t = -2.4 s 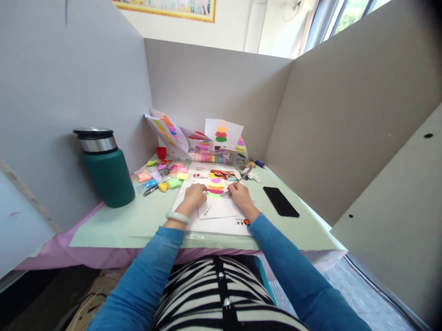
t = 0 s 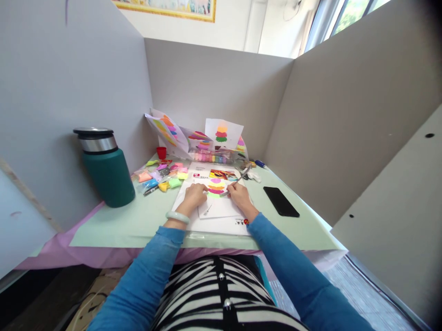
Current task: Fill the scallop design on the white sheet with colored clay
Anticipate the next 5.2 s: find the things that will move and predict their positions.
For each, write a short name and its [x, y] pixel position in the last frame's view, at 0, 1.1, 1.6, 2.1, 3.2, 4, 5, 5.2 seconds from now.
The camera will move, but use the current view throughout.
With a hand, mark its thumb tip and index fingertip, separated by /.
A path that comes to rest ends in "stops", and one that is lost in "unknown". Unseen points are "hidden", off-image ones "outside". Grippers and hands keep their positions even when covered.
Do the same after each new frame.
metal clay sculpting tool: [236, 182] [239, 182] [239, 182] [238, 182] [236, 182] [238, 182] [201, 174] [195, 176]

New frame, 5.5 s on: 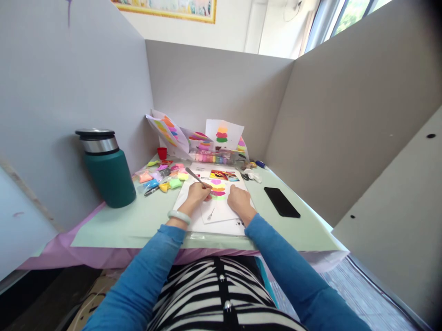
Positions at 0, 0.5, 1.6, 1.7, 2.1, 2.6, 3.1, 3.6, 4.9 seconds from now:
left hand: [209, 190]/[211, 189] [209, 192]/[209, 193] [201, 189]/[203, 191] [205, 190]/[206, 192] [210, 192]/[209, 193] [203, 192]/[204, 192] [200, 192]/[201, 192] stops

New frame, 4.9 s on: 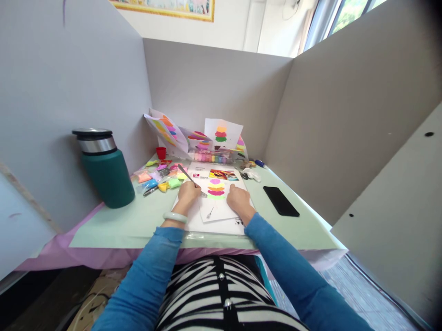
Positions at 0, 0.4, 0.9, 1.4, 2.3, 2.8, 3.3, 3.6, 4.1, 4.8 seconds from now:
metal clay sculpting tool: [192, 180] [193, 180] [193, 179] [193, 180] [202, 177] [205, 176] stops
left hand: [198, 190]/[199, 192] [198, 190]/[199, 191] [199, 188]/[200, 190] [199, 189]/[200, 191] [214, 181]/[215, 187] [215, 181]/[214, 189] stops
right hand: [233, 194]/[232, 188] [234, 194]/[232, 189] [232, 195]/[232, 188] [232, 195]/[232, 188] [218, 189]/[219, 193] [220, 187]/[219, 192] [227, 181]/[225, 184] [226, 183]/[227, 183] [226, 183]/[224, 184] [225, 184]/[227, 188]

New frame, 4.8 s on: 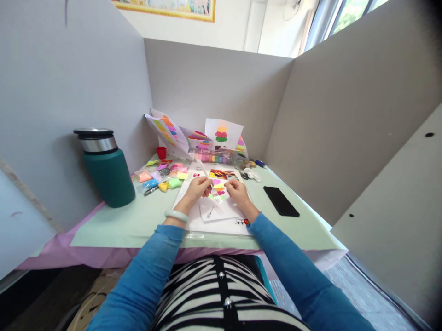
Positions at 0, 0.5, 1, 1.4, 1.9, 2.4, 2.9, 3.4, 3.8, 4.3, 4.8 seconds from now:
metal clay sculpting tool: [207, 178] [208, 178] [208, 178] [208, 178] [208, 178] [203, 177] [203, 177] [205, 175] [220, 175] [238, 181] [237, 179]
left hand: [213, 180]/[211, 188] [213, 180]/[210, 187] [213, 180]/[210, 187] [212, 180]/[210, 188] [213, 180]/[210, 187] [205, 177]/[206, 183] [205, 177]/[206, 183] [209, 177]/[209, 184] [212, 179]/[214, 184] [196, 173]/[195, 172] [204, 193]/[202, 186]
right hand: [225, 184]/[227, 188] [225, 184]/[226, 184] [227, 184]/[224, 185] [225, 185]/[223, 187] [227, 185]/[227, 189] [224, 193]/[220, 192] [222, 191]/[219, 192] [223, 186]/[222, 191] [218, 188]/[221, 192] [231, 185]/[233, 184] [229, 182]/[232, 181]

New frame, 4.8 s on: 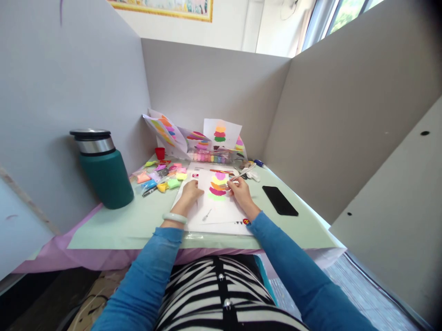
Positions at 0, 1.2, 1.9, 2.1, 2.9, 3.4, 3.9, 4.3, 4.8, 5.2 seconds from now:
right hand: [228, 182]/[231, 181] [225, 189]/[226, 189] stops

